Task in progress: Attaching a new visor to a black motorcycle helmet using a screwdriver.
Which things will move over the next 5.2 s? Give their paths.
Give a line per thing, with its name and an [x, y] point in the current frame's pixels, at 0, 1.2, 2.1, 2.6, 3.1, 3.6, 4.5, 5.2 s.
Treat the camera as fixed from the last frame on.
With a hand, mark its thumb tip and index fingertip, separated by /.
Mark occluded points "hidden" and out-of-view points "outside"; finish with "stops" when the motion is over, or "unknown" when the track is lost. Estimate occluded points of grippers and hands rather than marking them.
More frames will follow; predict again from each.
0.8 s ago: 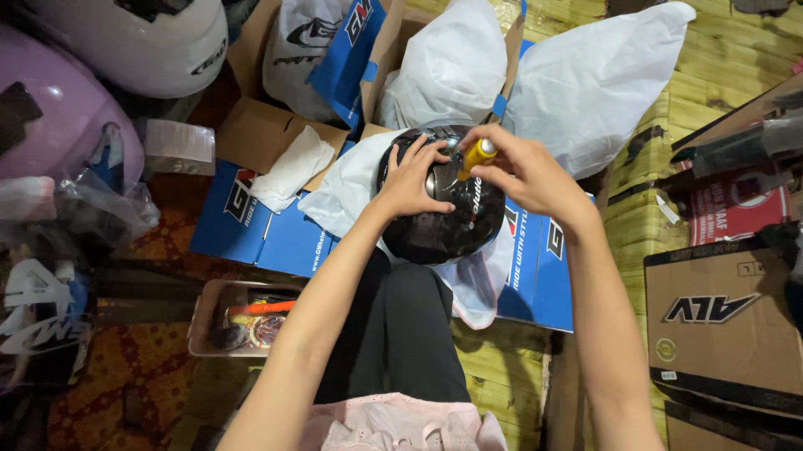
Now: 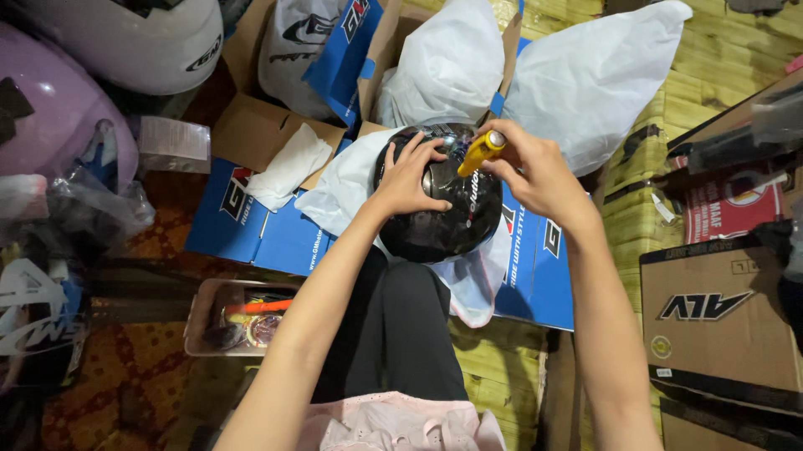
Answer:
black motorcycle helmet: [438, 194] [437, 195] [435, 194] [432, 194] [437, 191] [437, 191] [433, 190] [480, 213]
yellow-handled screwdriver: [477, 155] [475, 152] [489, 156] [476, 182] [402, 215] [265, 203] [272, 207] [272, 207]
white helmet bag with red drawstring: [359, 192] [359, 192] [359, 192] [359, 192] [359, 192] [359, 192] [371, 190] [330, 113]
left hand: [456, 216]/[450, 167] [456, 217]/[449, 166] [457, 216]/[448, 164] [462, 220]/[454, 159] [430, 190]/[436, 183] [281, 212]/[269, 218] [376, 199]/[367, 188] [232, 78]/[225, 57]
right hand: [484, 170]/[481, 134] [467, 169]/[457, 124] [477, 162]/[497, 138] [468, 161]/[485, 140] [422, 223]/[440, 228] [478, 305]/[485, 289] [500, 172]/[492, 181] [485, 223]/[515, 208]

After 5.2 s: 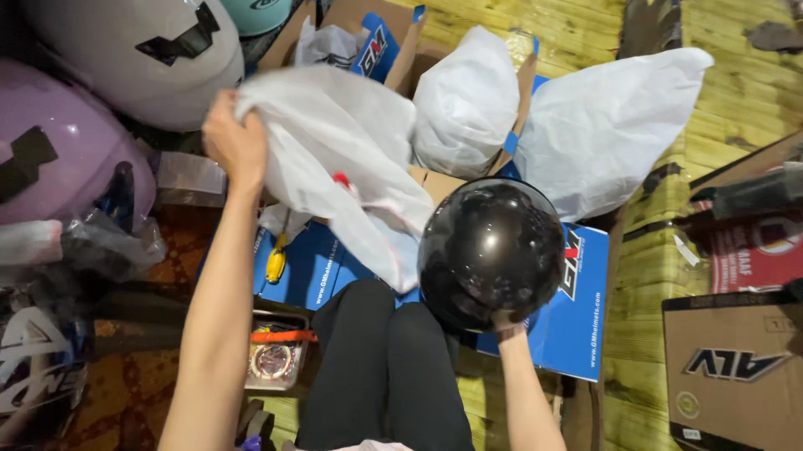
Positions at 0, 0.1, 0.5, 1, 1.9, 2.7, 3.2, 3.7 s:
black motorcycle helmet: [491, 254] [489, 259] [459, 239] [460, 243] [466, 238] hidden hidden hidden
white helmet bag with red drawstring: [341, 157] [317, 155] [291, 162] [290, 166] [283, 171] [428, 228] [476, 231] [447, 225]
left hand: [249, 120]/[242, 101] [232, 131]/[214, 101] [345, 244]/[340, 227] [313, 245]/[318, 250] [314, 219]/[314, 201] [427, 286]/[376, 240] [460, 235]/[482, 225] [373, 133]/[377, 136]
right hand: [495, 265]/[527, 249] [474, 278]/[518, 252] [472, 254]/[465, 238] [507, 250]/[486, 256] [402, 238]/[392, 229] [544, 282]/[558, 267] [540, 249]/[548, 232] [515, 249]/[513, 225]

